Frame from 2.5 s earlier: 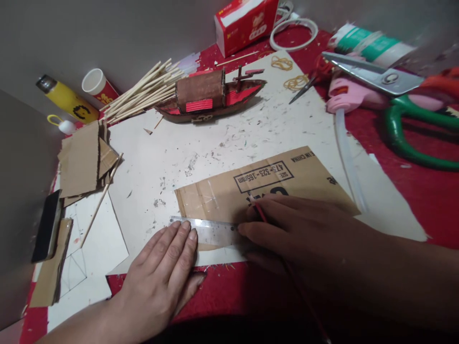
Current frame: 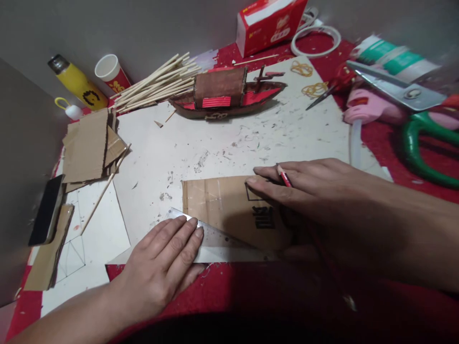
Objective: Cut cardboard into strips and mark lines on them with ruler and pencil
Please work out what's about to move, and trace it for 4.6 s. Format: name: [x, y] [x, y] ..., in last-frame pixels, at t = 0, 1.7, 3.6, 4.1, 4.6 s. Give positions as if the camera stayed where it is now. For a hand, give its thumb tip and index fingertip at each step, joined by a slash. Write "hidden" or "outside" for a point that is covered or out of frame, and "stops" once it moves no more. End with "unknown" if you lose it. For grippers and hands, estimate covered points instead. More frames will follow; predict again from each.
printed brown cardboard strip: [267, 212] hidden [265, 203] stops
metal ruler: [217, 243] [217, 234] [214, 233] [215, 230] [214, 229]
red pencil: [316, 236] hidden [293, 270] stops
left hand: [200, 261]/[201, 234] [203, 264]/[199, 226] stops

